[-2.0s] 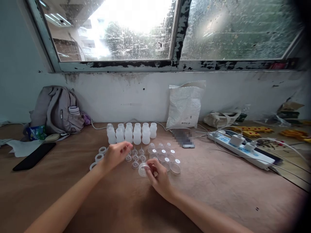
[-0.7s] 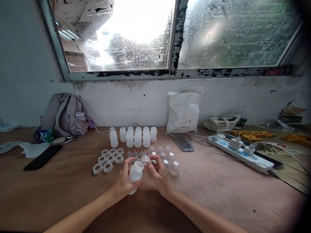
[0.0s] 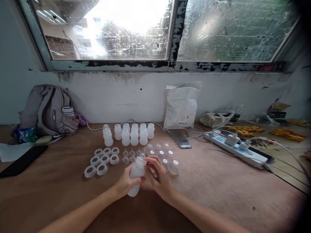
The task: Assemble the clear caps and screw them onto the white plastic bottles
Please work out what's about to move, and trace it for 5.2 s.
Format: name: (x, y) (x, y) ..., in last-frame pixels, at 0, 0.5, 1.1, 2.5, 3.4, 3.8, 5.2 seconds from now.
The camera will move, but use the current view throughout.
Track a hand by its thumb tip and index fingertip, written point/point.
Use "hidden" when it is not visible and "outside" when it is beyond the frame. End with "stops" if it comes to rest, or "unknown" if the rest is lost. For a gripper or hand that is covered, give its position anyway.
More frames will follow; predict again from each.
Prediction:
white plastic bottle: (136, 178) (134, 184) (131, 185) (131, 192) (138, 186) (137, 181) (128, 158)
screw ring with clear nipple: (141, 161) (140, 165) (141, 166) (145, 177) (143, 167) (140, 160) (138, 151)
left hand: (145, 178)/(144, 170) (144, 182)/(142, 178) (137, 179)/(144, 180) (140, 188)/(144, 190) (149, 188)/(147, 176) (146, 181)/(147, 172) (132, 162)/(129, 152)
right hand: (147, 167)/(143, 161) (146, 167)/(144, 163) (149, 167)/(141, 161) (149, 169)/(157, 173) (144, 172)/(139, 164) (132, 162)/(133, 160) (157, 147)/(158, 140)

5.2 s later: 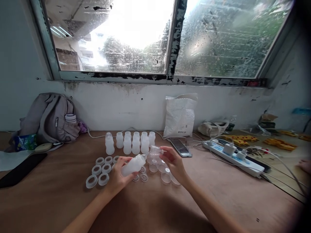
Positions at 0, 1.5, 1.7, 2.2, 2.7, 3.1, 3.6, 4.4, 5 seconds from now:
white plastic bottle: (132, 166) (130, 171) (130, 171) (130, 173) (136, 182) (136, 187) (141, 200) (134, 163) (119, 144)
screw ring with clear nipple: (141, 159) (144, 168) (144, 168) (145, 171) (151, 181) (153, 186) (157, 197) (145, 154) (119, 134)
clear dome cap: (155, 152) (151, 167) (151, 167) (151, 170) (156, 181) (158, 186) (163, 195) (150, 151) (119, 130)
left hand: (136, 171)/(133, 160) (133, 169)/(133, 165) (133, 169)/(132, 166) (133, 171)/(133, 168) (138, 176)/(137, 176) (136, 174)/(138, 182) (135, 186)/(143, 191) (134, 171)/(134, 155) (113, 155)/(111, 148)
right hand: (160, 155)/(161, 148) (155, 173)/(153, 163) (156, 173)/(153, 164) (159, 165)/(152, 164) (155, 169)/(149, 179) (160, 174)/(151, 183) (165, 189)/(152, 183) (143, 145)/(144, 150) (116, 132)/(118, 129)

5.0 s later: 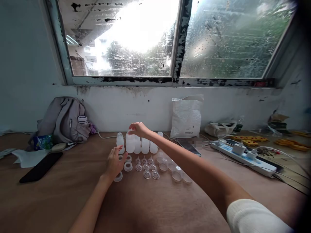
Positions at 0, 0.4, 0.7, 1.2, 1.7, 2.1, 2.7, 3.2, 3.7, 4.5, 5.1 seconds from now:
white screw ring: (118, 177) (118, 177) (118, 177) (118, 177) (117, 176) (139, 176) (155, 191) (157, 175) (157, 176) (156, 177) (158, 180)
clear silicone nipple: (155, 175) (155, 175) (155, 175) (154, 174) (155, 176) (155, 192) (155, 192) (158, 174) (157, 175) (156, 175) (158, 178)
left hand: (126, 154)/(124, 147) (126, 162)/(127, 162) (130, 167)/(129, 166) (128, 163)/(127, 164) (121, 178)/(120, 171) (142, 180)/(142, 174) (157, 187)/(156, 186) (154, 166)/(154, 167) (157, 176)/(156, 174) (155, 179)/(156, 175) (158, 175)/(158, 179)
right hand: (128, 133)/(129, 130) (126, 135)/(127, 133) (126, 135)/(128, 131) (152, 166)/(150, 163) (158, 179)/(158, 176) (159, 185)/(156, 181) (162, 178)/(159, 178) (161, 172)/(161, 174) (159, 175)/(159, 173) (161, 179)/(160, 177) (159, 174)/(159, 177)

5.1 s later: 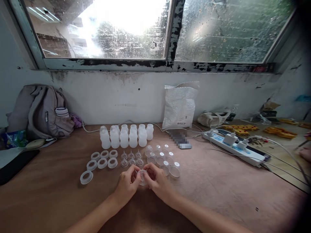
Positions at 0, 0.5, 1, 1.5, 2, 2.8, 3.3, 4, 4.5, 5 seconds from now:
white screw ring: (142, 177) (142, 179) (141, 177) (141, 180) (140, 178) (139, 179) (140, 174) (142, 173) (143, 186) (143, 185)
clear silicone nipple: (142, 176) (142, 178) (141, 177) (141, 179) (140, 179) (141, 179) (143, 173) (146, 171) (143, 182) (144, 181)
left hand: (142, 173)/(142, 176) (140, 175)/(140, 177) (141, 174)/(140, 175) (142, 177)/(140, 179) (139, 177)/(139, 176) (138, 175)/(136, 174) (140, 172)/(140, 170) (128, 140)/(129, 139) unknown
right hand: (143, 172)/(143, 174) (143, 173)/(142, 175) (142, 174)/(143, 174) (142, 175)/(144, 176) (143, 177)/(143, 177) (143, 177)/(141, 176) (146, 166)/(148, 173) (147, 168)/(150, 173) (142, 184)/(142, 181) (143, 186)/(142, 181)

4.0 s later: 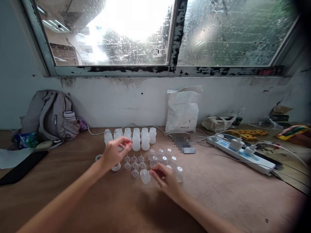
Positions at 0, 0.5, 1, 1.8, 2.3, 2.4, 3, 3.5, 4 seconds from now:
white screw ring: (145, 177) (145, 190) (145, 189) (150, 172) (149, 173) (150, 173) (154, 174) (149, 177) (151, 185)
clear silicone nipple: (149, 175) (146, 186) (147, 185) (153, 170) (153, 171) (153, 171) (157, 170) (152, 173) (155, 182)
white plastic bottle: hidden hidden (120, 132) (131, 181) (134, 184) (134, 184) (142, 196) (136, 196) (135, 200)
right hand: (150, 172)/(152, 177) (144, 188)/(144, 185) (145, 190)/(144, 185) (154, 170)/(151, 168) (153, 170)/(151, 168) (153, 170)/(151, 168) (159, 167)/(155, 168) (153, 172)/(149, 168) (153, 175)/(161, 185)

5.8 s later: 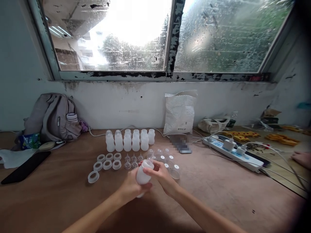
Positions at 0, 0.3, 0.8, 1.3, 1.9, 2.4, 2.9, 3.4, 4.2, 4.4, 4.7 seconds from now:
white screw ring: (148, 166) (150, 167) (146, 161) (141, 154) (138, 159) (141, 165) (140, 166) (140, 166) (148, 180) (148, 180) (149, 184)
clear silicone nipple: (149, 162) (152, 159) (148, 155) (144, 148) (142, 156) (145, 163) (145, 163) (145, 164) (153, 179) (153, 179) (154, 183)
white plastic bottle: (142, 179) (145, 189) (143, 179) (138, 162) (131, 167) (130, 170) (129, 171) (129, 171) (136, 181) (136, 180) (137, 184)
clear dome cap: (153, 160) (153, 160) (153, 160) (153, 160) (150, 153) (147, 160) (146, 162) (145, 163) (153, 178) (154, 178) (155, 182)
left hand: (151, 186)/(150, 175) (153, 190)/(154, 186) (150, 180)/(149, 180) (145, 167)/(139, 158) (137, 170)/(134, 159) (137, 172)/(136, 162) (136, 173)/(136, 161) (136, 173)/(135, 163) (141, 189)/(142, 174) (141, 189)/(140, 175) (142, 192)/(139, 181)
right hand: (144, 169)/(142, 166) (143, 165)/(139, 166) (140, 158)/(140, 157) (143, 151)/(141, 149) (153, 152)/(153, 149) (151, 156)/(149, 153) (149, 160)/(148, 157) (149, 162)/(146, 158) (151, 156)/(144, 173) (151, 156)/(146, 173) (149, 161)/(147, 176)

